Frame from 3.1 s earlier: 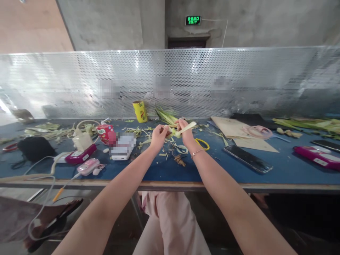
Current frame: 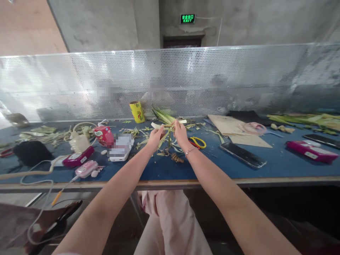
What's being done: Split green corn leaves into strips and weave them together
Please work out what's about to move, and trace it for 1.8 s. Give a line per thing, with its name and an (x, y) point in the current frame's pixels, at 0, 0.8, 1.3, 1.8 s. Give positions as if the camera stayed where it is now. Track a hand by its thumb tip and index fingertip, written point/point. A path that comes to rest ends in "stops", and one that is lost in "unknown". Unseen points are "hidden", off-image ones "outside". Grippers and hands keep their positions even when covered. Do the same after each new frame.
pale green corn leaf strips: (168, 126) (159, 126) (163, 126) (177, 128)
left hand: (163, 123)/(163, 131) (153, 122)/(155, 127) (158, 125)/(160, 130) unknown
right hand: (176, 119)/(171, 127) (163, 125)/(165, 129) (168, 125)/(167, 130) (176, 135)/(175, 137)

